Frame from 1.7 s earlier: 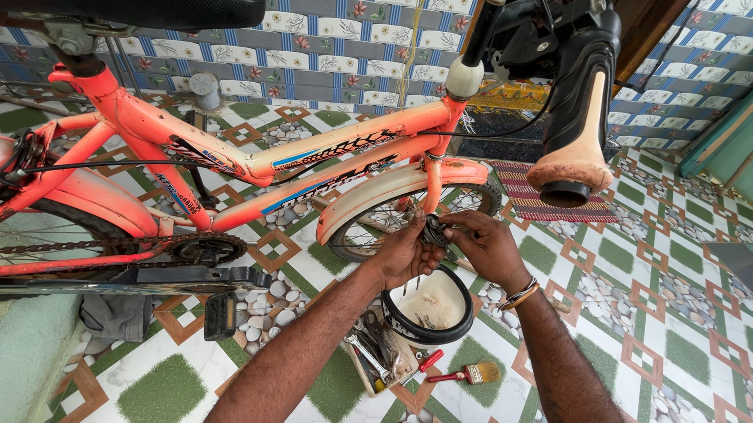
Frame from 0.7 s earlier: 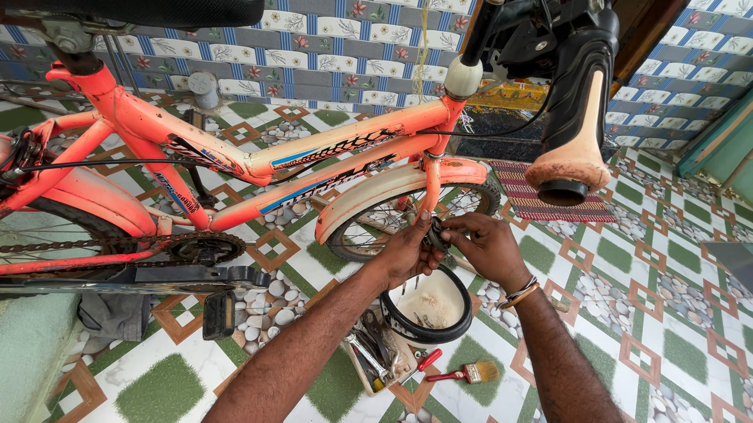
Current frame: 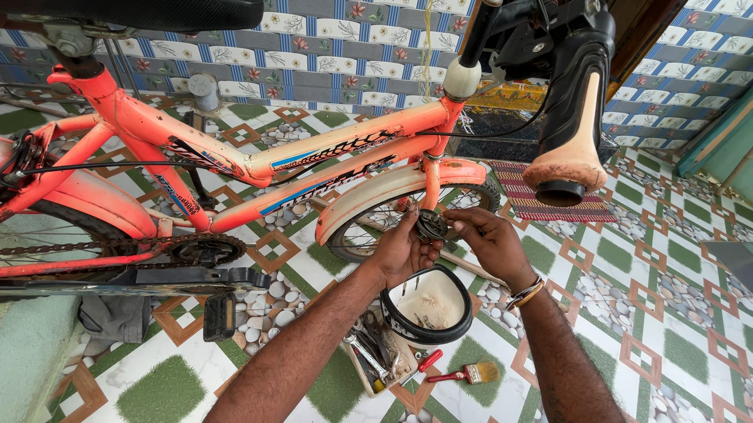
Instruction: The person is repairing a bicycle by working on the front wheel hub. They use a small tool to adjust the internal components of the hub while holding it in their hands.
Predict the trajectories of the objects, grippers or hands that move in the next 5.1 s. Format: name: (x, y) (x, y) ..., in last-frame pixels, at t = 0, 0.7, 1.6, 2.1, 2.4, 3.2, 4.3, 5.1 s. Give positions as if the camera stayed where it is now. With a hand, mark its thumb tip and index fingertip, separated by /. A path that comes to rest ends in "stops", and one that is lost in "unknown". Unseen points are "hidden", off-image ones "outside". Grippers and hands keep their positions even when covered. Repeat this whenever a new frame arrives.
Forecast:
round dark metal hub mechanism: (432, 226) (432, 219) (417, 218) (422, 226) (414, 232) (417, 229) (416, 227) (413, 233)
left hand: (409, 206)/(439, 232) (438, 234)/(439, 206) (438, 230)/(423, 215) (444, 252)/(429, 221) (435, 256)/(423, 236) (442, 247)/(429, 224) (440, 247)/(432, 227) (434, 259)/(430, 233)
right hand: (455, 226)/(447, 215) (451, 239)/(449, 212) (442, 228)/(439, 227) (446, 232)/(446, 230) (442, 238)/(439, 239) stops

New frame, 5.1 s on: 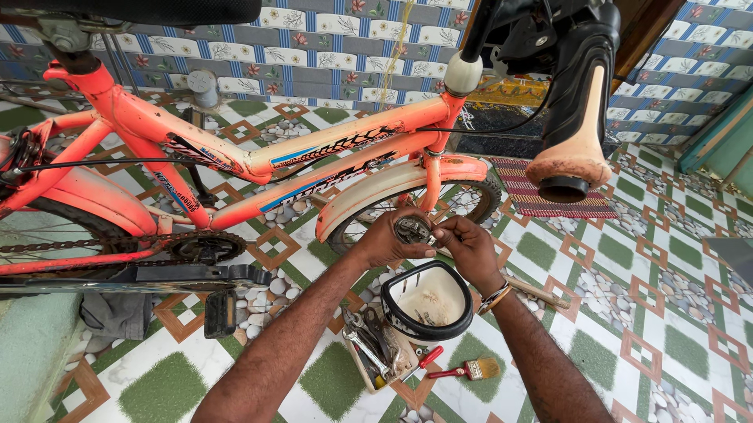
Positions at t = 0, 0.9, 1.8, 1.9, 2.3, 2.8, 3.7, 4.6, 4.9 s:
left hand: (432, 257)/(429, 230) (430, 254)/(429, 230) (423, 257)/(428, 232) (423, 262)/(429, 235) (421, 257)/(430, 233) (426, 256)/(428, 231) (425, 255)/(433, 236) (444, 267)/(436, 235) (447, 253)/(435, 228)
right hand: (437, 233)/(436, 233) (437, 236)/(439, 234) (439, 238)/(442, 234) (438, 238)/(443, 235) (437, 239)/(439, 238) (439, 237)/(441, 235) (438, 241)/(439, 247) (443, 248)/(444, 246) (443, 239)/(445, 238)

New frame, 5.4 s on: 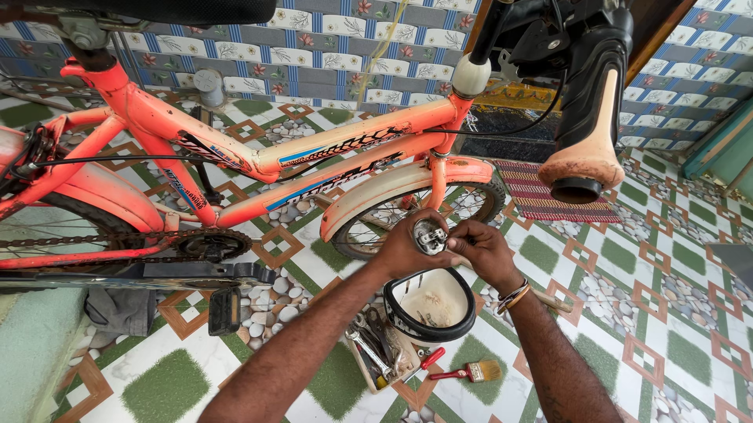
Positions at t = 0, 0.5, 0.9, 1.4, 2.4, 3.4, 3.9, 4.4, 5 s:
left hand: (454, 263)/(443, 233) (458, 246)/(441, 214) (457, 241)/(436, 215) (446, 251)/(441, 214) (439, 269)/(444, 236) (439, 268)/(446, 233) (442, 264)/(440, 224) (449, 256)/(437, 225) (450, 255)/(436, 222)
right hand: (450, 242)/(451, 244) (452, 238)/(452, 238) (452, 239)/(457, 239) (449, 233)/(451, 234) (443, 253)/(436, 241) (442, 245)/(438, 225) (446, 246)/(441, 221) (449, 234)/(441, 221) (465, 222)/(459, 218)

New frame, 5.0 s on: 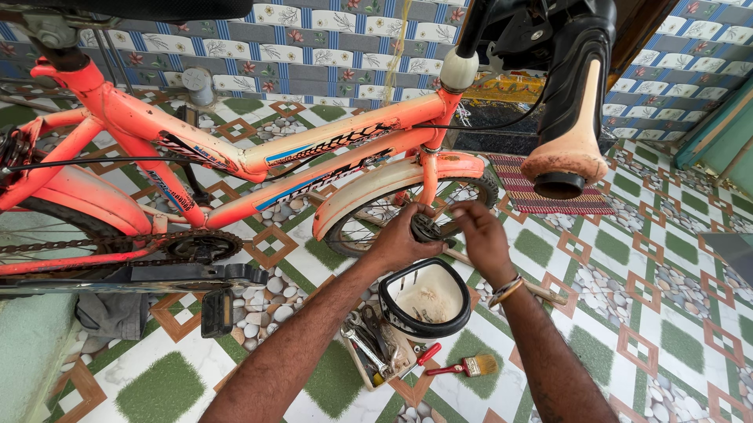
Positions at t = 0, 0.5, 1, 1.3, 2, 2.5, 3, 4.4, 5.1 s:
right hand: (458, 216)/(453, 213) (475, 206)/(469, 203) (462, 219)/(456, 210) (459, 219)/(450, 204) (444, 224)/(445, 212) (450, 221)/(446, 212) (448, 225)/(444, 215) (442, 222)/(445, 224) (438, 228)/(440, 221)

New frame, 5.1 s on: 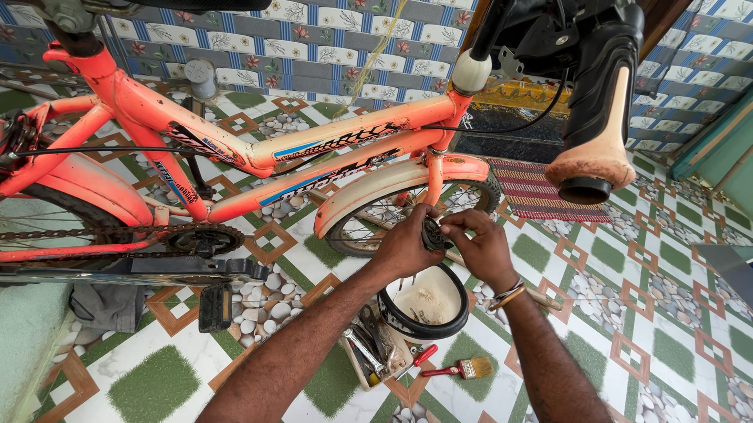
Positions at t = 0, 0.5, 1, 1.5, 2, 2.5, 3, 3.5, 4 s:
round dark metal hub mechanism: (434, 235) (433, 234) (432, 234) (426, 225) (425, 217) (421, 225) stops
left hand: (441, 254)/(432, 214) (439, 255)/(432, 214) (440, 255)/(431, 214) (440, 245)/(430, 211) (442, 238)/(440, 209) (444, 252)/(434, 222) (445, 247)/(440, 216) (450, 243)/(439, 213) (443, 247)/(440, 220)
right hand: (443, 228)/(444, 222) (444, 235)/(444, 225) (439, 236)/(440, 223) (442, 234)/(441, 216) (451, 236)/(445, 212) (444, 249)/(442, 227) (450, 233)/(448, 222) (443, 236)/(451, 226) (449, 233)/(446, 219)

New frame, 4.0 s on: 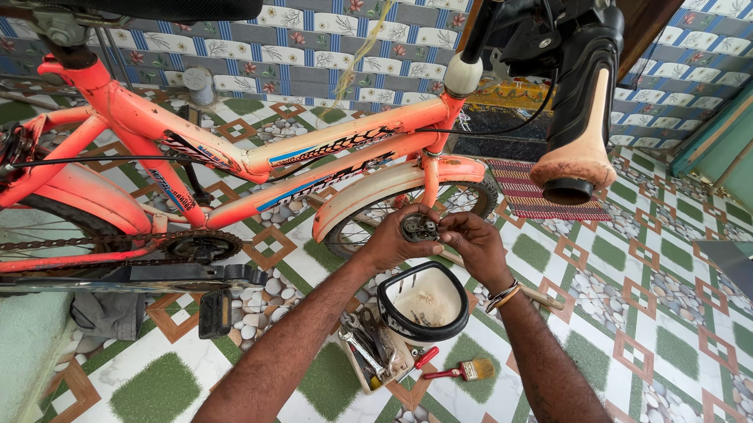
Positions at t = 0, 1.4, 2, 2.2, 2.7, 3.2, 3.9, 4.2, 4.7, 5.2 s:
round dark metal hub mechanism: (419, 228) (412, 228) (413, 229) (411, 226) (413, 226) (422, 240) (421, 238) (427, 244) (425, 241) (426, 237)
left hand: (439, 251)/(436, 223) (428, 252)/(430, 229) (433, 253)/(431, 227) (431, 249)/(428, 223) (435, 249)/(430, 222) (438, 267)/(429, 227) (439, 262)/(428, 220) (442, 271)/(437, 227) stops
right hand: (446, 236)/(443, 223) (438, 236)/(438, 238) (438, 235)/(442, 237) (436, 237)/(442, 239) (437, 234)/(446, 237) (433, 239)/(432, 230) (428, 249)/(425, 232) (428, 247)/(434, 234) (429, 250)/(429, 232) (446, 241)/(439, 212)

